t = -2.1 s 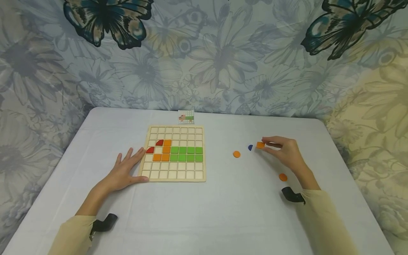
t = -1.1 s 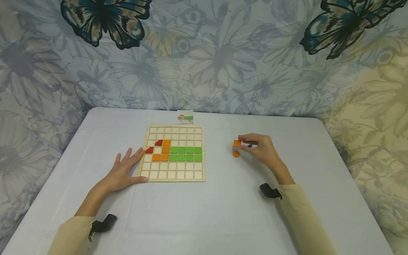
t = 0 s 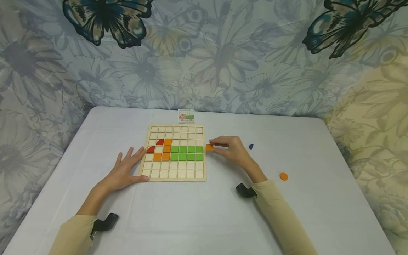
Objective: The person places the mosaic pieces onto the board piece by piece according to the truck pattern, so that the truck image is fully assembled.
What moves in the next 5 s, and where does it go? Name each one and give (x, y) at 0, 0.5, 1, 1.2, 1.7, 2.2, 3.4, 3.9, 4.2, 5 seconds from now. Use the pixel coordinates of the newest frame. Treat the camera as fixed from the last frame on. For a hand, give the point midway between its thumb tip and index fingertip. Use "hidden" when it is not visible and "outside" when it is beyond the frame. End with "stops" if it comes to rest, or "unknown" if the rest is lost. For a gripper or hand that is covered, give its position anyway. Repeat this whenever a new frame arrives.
orange square tile: (209, 147) (194, 149) (182, 151) (178, 152) (167, 156) (158, 157) (149, 156) stops
right hand: (216, 148) (200, 149) (188, 151) (183, 152) (172, 155) (164, 157) (152, 156) (155, 155) (164, 151) (188, 150)

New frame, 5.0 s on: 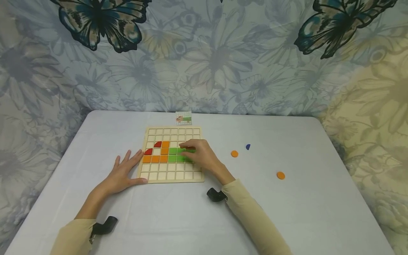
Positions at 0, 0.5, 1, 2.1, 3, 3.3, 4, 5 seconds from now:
blue semicircle tile: (248, 147) (248, 147) (248, 147) (248, 147) (246, 148) (244, 149) (234, 144) (209, 142)
right hand: (185, 151) (198, 150) (209, 148) (250, 141) (253, 147) (250, 148) (240, 143) (214, 140)

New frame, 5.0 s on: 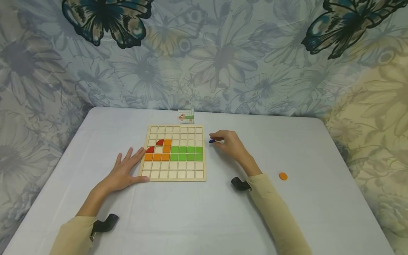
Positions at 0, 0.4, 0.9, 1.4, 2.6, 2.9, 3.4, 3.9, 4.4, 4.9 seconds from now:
blue semicircle tile: (212, 141) (205, 143) (192, 145) (179, 148) (159, 150) stops
right hand: (217, 139) (210, 141) (197, 143) (183, 146) (162, 147) (160, 149) (161, 149) (183, 144) (212, 145) (233, 146)

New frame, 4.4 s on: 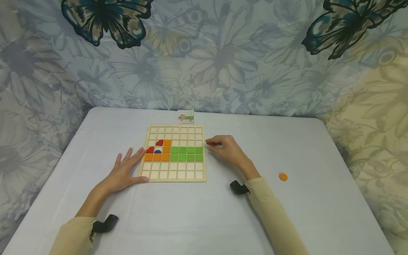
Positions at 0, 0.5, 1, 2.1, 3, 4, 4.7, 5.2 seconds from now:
orange round tile: (237, 153) (237, 153) (237, 153) (233, 152) (215, 150) (185, 152) (172, 156) (161, 162)
right hand: (212, 146) (233, 146) (240, 152) (238, 151) (219, 151) (188, 153) (174, 156) (162, 163)

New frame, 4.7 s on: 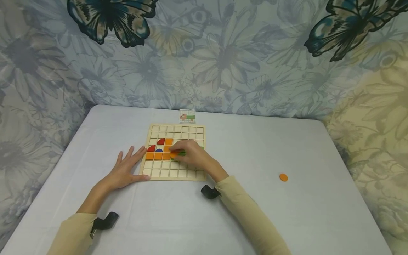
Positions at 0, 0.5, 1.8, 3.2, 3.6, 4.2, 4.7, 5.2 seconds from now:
orange round tile: (174, 154) (163, 160) (156, 165) stops
right hand: (175, 155) (164, 161) (159, 163) (205, 152) (217, 150) (232, 154) (250, 154) (269, 160)

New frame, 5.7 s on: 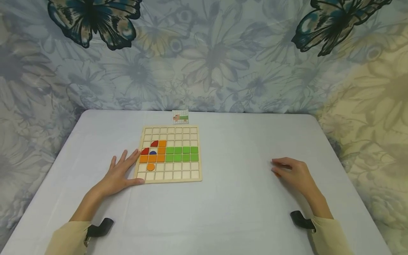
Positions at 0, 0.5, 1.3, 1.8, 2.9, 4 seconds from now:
orange round tile: hidden (278, 172) (248, 164) (230, 162) (204, 160) (187, 165)
right hand: (279, 166) (284, 173) (253, 165) (236, 162) (208, 161) (187, 165)

